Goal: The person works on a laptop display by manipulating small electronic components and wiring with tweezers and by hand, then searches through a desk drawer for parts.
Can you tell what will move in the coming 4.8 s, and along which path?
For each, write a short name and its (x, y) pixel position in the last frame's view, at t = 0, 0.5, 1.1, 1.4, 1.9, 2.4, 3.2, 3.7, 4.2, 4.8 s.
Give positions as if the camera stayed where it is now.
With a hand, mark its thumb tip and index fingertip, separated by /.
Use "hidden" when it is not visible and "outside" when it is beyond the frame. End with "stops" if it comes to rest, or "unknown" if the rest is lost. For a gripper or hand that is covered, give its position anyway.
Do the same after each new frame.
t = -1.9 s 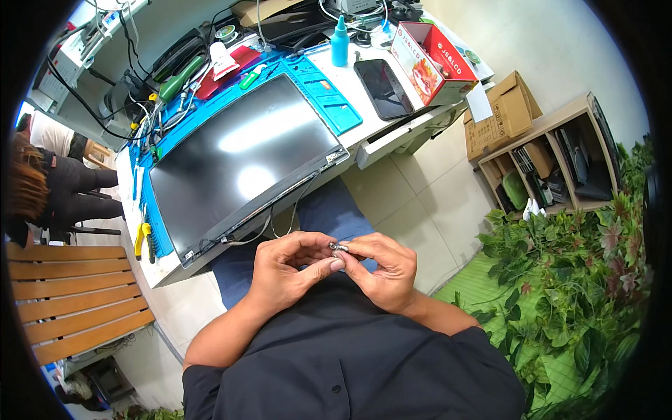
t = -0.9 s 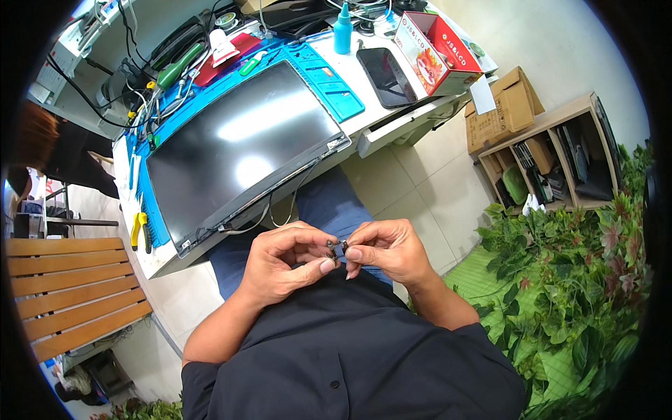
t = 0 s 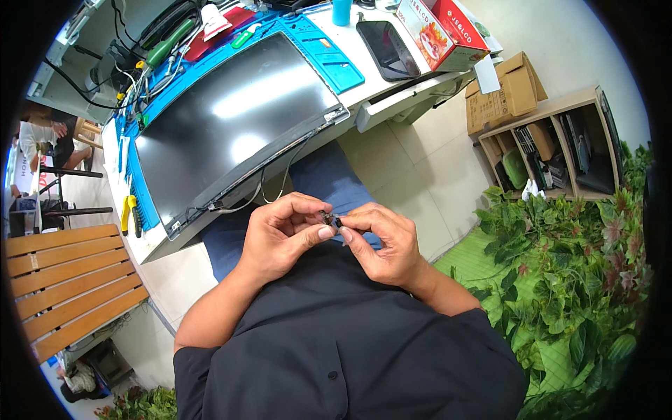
small black metal hinge piece: (332, 220) (338, 217) (332, 217) (330, 219) (331, 219) (332, 213) (351, 220) (346, 225) (290, 279) (91, 114)
left hand: (328, 232)/(326, 209) (334, 225)/(335, 205) (328, 230)/(331, 211) (324, 229)/(327, 213) (320, 223)/(331, 212) (323, 223)/(331, 202) (345, 236)/(340, 220) (328, 235)/(339, 215) (294, 293)/(295, 261) (79, 125)/(85, 100)
right hand: (343, 231)/(344, 223) (346, 232)/(348, 224) (335, 237)/(336, 216) (335, 236)/(336, 220) (346, 218)/(335, 219) (340, 215)/(335, 215) (353, 231)/(354, 224) (353, 222)/(348, 220) (343, 236)/(347, 241) (339, 199)/(343, 189)

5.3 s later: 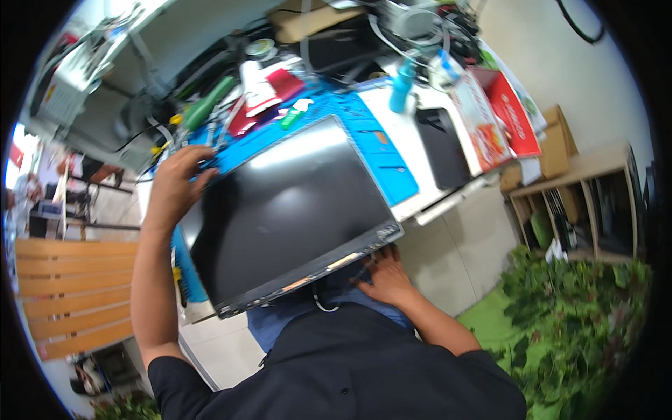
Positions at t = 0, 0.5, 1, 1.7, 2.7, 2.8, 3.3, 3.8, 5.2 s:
small black metal hinge piece: (208, 165) hidden hidden (221, 160) stops
thin gray display wire: (334, 309) (334, 309) (334, 309) (365, 260) (358, 273) (357, 272) (358, 268) (359, 267) (365, 271)
left hand: (212, 171)/(211, 154) (205, 177)/(201, 159) (272, 314)/(259, 291) (350, 275)/(362, 252) (335, 283)/(334, 279) (333, 281)/(331, 275) (335, 277)/(333, 271) (334, 276)/(333, 270) (355, 257)/(366, 247)
right hand: (355, 281)/(357, 254) (355, 274)/(366, 236) (422, 273)/(422, 266) (392, 261)/(394, 239) (385, 261)/(381, 246) (385, 261)/(382, 246) (385, 259)/(382, 247) (384, 258)/(382, 244) (404, 256)/(407, 240)

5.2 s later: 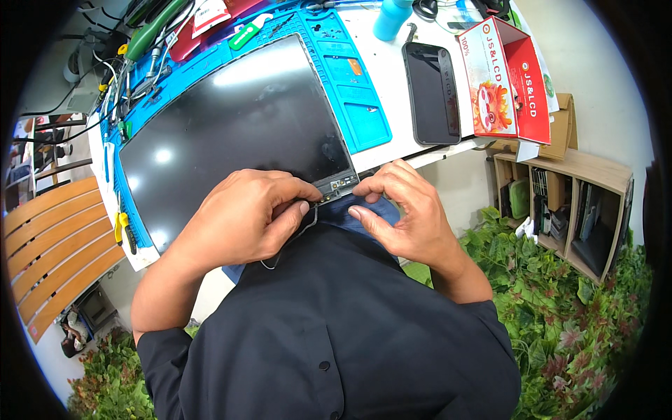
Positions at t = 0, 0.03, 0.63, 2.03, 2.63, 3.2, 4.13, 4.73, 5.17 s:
thin gray display wire: (312, 222) (312, 222) (313, 222) (305, 227) (309, 222) (309, 226) (293, 235) (297, 233) (302, 207)
left hand: (299, 207)/(313, 196) (300, 207)/(313, 196) (318, 197)/(316, 191) (307, 198)/(314, 187) (310, 205)/(315, 196) (311, 205)/(316, 195) (310, 193)/(305, 186) (311, 193)/(309, 182) (314, 218)/(310, 196)
right hand: (359, 211)/(364, 194) (359, 210)/(364, 193) (359, 202)/(360, 186) (359, 190)/(359, 177) (359, 190)/(359, 177) (360, 190)/(359, 177) (357, 190)/(356, 177) (355, 191)/(354, 176) (348, 200)/(353, 181)

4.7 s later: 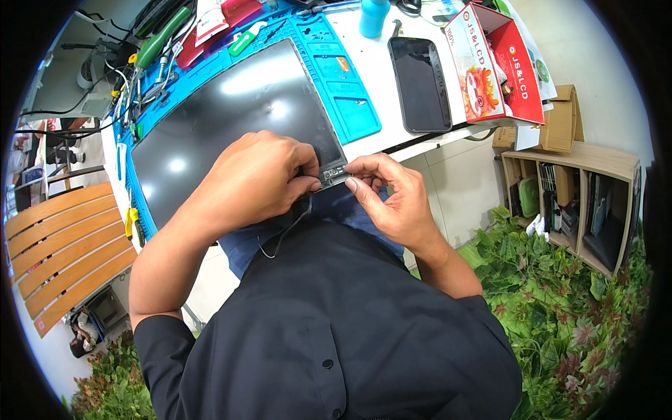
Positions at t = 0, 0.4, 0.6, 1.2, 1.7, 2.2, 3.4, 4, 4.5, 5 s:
thin gray display wire: (294, 224) (299, 197) (310, 194) (308, 196) (310, 197) (312, 207) (310, 207) (308, 207) hidden hidden
left hand: (308, 185)/(305, 175) (310, 208)/(305, 187) (301, 199)/(298, 188) (298, 200)/(296, 191) (298, 202)/(297, 193) (311, 219)/(305, 192) (318, 222)/(314, 189) (323, 224)/(322, 180) (329, 227)/(328, 178) (325, 227)/(328, 179)
right hand: (351, 182)/(349, 168) (343, 191)/(347, 172) (339, 198)/(339, 182) (339, 197)/(326, 192) (341, 196)/(327, 190) (340, 197)/(326, 189) (343, 195)/(351, 183) (351, 187)/(356, 181) (351, 181)/(354, 189) (346, 176)/(339, 191)

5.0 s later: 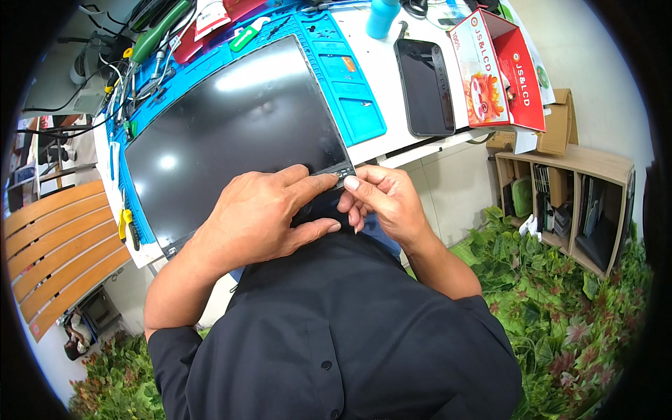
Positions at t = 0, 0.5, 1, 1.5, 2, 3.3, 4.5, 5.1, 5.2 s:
metal tweezers: hidden hidden hidden hidden (143, 79) (327, 162) (336, 165) (340, 161) (340, 161)
left hand: (328, 229)/(331, 181) (335, 232)/(336, 180) (99, 200)/(96, 194) (102, 112)/(101, 104) (141, 71)/(137, 69) (309, 163)/(330, 153) (307, 160)/(335, 161) (324, 156)/(339, 160) (326, 156)/(339, 160)
right hand: (349, 177)/(341, 193) (353, 170)/(346, 179) (360, 159)/(366, 177) (365, 156)/(370, 173) (361, 160)/(364, 175) (337, 176)/(329, 182) stops

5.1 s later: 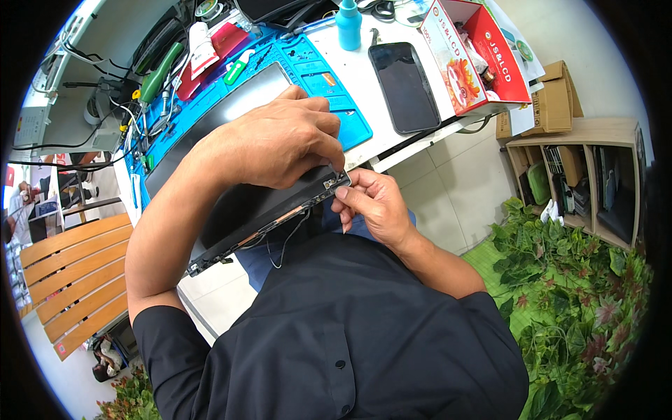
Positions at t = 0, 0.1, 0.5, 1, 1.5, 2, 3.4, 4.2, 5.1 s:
metal tweezers: (335, 169) (335, 169) (333, 168) (331, 165) (331, 166) (297, 185) (285, 163) stops
left hand: (319, 167)/(334, 169) (321, 166)/(333, 168) (320, 164)/(333, 166) (318, 159)/(329, 162) (317, 161)/(331, 163) (292, 193)/(297, 177) (302, 162)/(294, 162) (299, 157)/(294, 160) (296, 151)/(293, 157)
right hand: (338, 187)/(333, 195) (338, 187)/(333, 194) (338, 189)/(338, 195) (343, 189)/(354, 187) (346, 191)/(345, 174) stops

